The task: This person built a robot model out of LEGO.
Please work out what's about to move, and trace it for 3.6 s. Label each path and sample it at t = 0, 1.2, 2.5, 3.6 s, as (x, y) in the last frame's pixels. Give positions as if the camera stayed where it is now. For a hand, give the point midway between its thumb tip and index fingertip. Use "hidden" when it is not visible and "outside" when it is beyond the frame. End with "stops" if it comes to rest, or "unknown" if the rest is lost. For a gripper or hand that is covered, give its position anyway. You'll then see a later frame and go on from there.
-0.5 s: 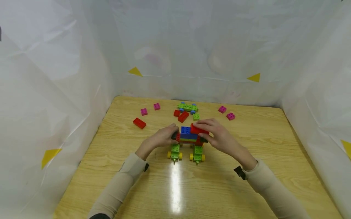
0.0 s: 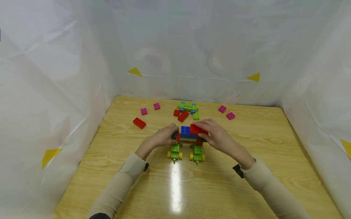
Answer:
left hand: (180, 139) (180, 139) (149, 126) unknown

